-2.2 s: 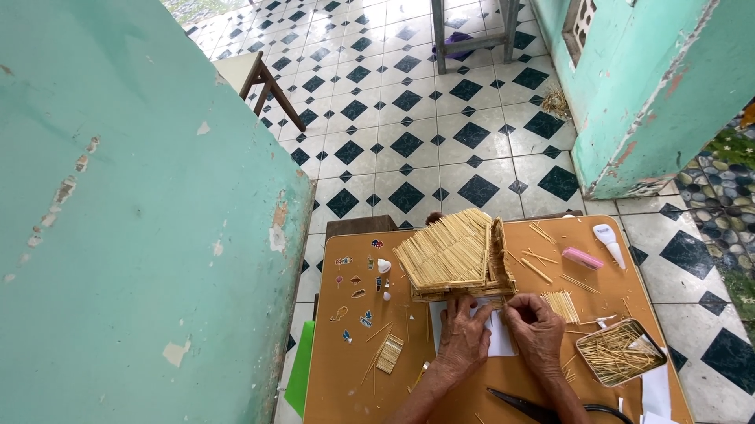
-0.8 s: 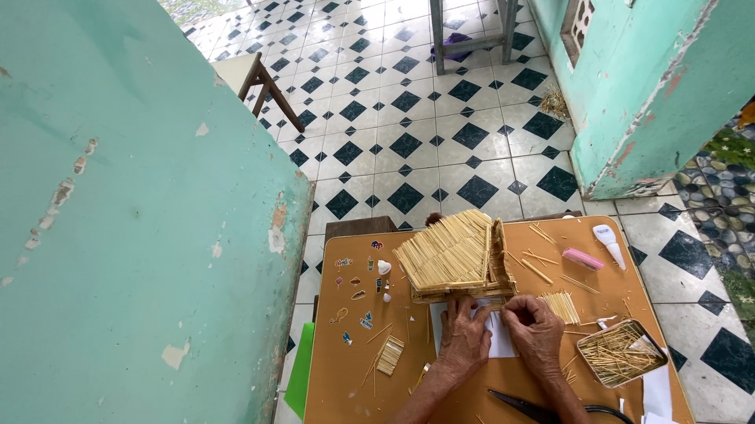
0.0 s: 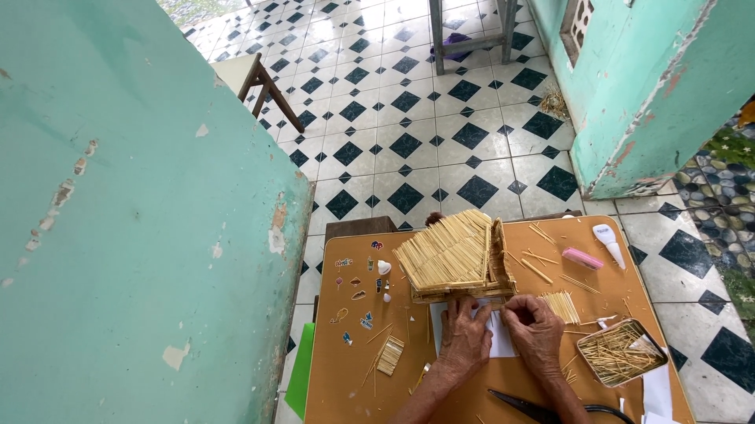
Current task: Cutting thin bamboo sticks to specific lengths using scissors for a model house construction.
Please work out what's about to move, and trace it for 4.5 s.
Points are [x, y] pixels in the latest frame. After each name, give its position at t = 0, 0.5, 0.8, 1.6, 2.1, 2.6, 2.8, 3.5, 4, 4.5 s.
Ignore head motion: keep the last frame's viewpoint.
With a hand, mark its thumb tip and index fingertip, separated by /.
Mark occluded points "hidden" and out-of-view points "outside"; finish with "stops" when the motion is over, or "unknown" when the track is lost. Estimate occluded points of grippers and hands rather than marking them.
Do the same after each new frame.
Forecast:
right hand: [506, 308]/[508, 311] [511, 307]/[513, 309] [510, 309]/[511, 311] [511, 308]/[513, 309] [515, 308]/[517, 310] [518, 327]/[522, 323] [520, 329]/[523, 326] [524, 338]/[529, 335] [531, 337]/[534, 334] [543, 344]/[542, 335]

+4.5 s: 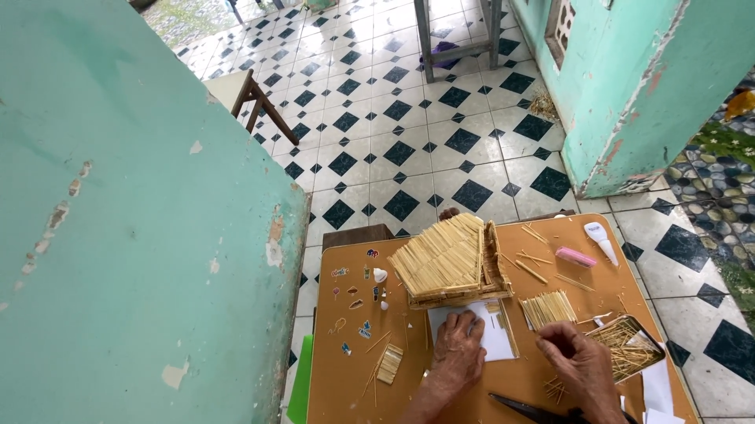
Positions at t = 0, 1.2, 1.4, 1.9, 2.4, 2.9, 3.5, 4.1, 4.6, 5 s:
right hand: [539, 345]/[537, 336] [522, 349]/[524, 341] [523, 349]/[524, 334] [507, 318]/[504, 305] [498, 316]/[493, 296] [496, 312]/[494, 296] [495, 313]/[495, 299] [492, 312]/[494, 297] [495, 310]/[494, 305] [493, 313]/[492, 307]

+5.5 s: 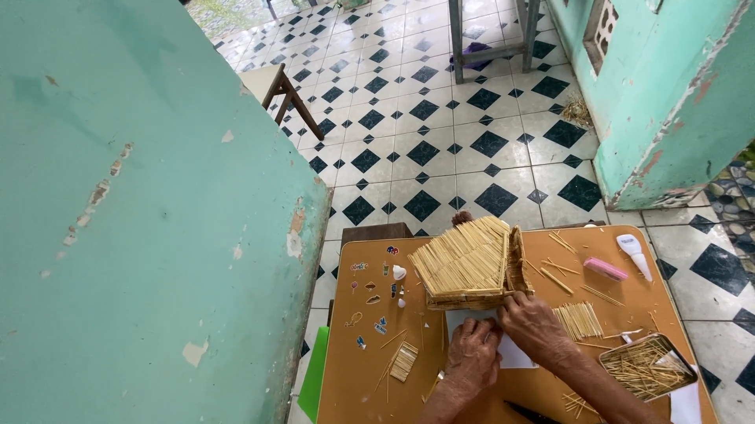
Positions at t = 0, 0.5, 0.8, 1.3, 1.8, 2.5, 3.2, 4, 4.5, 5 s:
bunch of short bamboo pieces: hidden hidden hidden [515, 325] [512, 334] [510, 334] [516, 341] [521, 341] [508, 333] [481, 328]
left hand: [494, 357]/[501, 327] [496, 355]/[502, 328] [497, 355]/[500, 328] [513, 344]/[509, 324] [519, 338]/[519, 332] [515, 340]/[516, 345] [522, 347]/[531, 348] [527, 347]/[530, 339] [513, 337]/[520, 338] [482, 327]/[489, 331]
right hand: [514, 319]/[511, 313] [513, 311]/[510, 305] [513, 313]/[518, 314] [527, 325]/[522, 331] [516, 339]/[511, 336] [516, 345]/[510, 329] [520, 344]/[522, 339] [524, 345]/[525, 337] [523, 348]/[515, 324] [513, 319]/[512, 313]

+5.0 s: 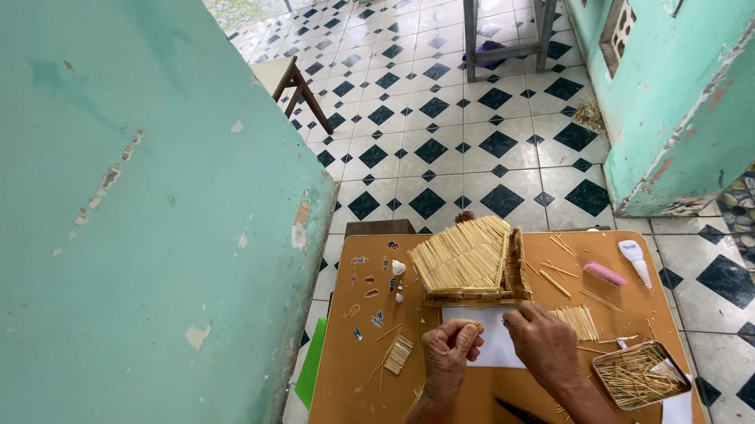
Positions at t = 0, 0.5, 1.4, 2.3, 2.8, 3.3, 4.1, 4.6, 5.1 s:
bunch of short bamboo pieces: [474, 325] [465, 324] [459, 325] [457, 328] [459, 328] [459, 330] [476, 326] [483, 339] [504, 352]
short bamboo piece: hidden hidden hidden hidden hidden hidden [481, 325] [488, 339] [507, 352]
left hand: [475, 325]/[482, 328] [465, 323]/[472, 326] [461, 327]/[468, 330] [458, 328]/[466, 330] [459, 329]/[467, 330] [459, 330]/[467, 331] [477, 327]/[484, 332] [488, 340]/[493, 345] [508, 356]/[515, 354]
right hand: [508, 319]/[507, 313] [506, 319]/[504, 314] [505, 321]/[511, 326] [508, 322]/[506, 316] [510, 322]/[508, 317] [505, 321]/[496, 310] [484, 330]/[481, 329] [489, 349]/[481, 336] [514, 353]/[507, 351]

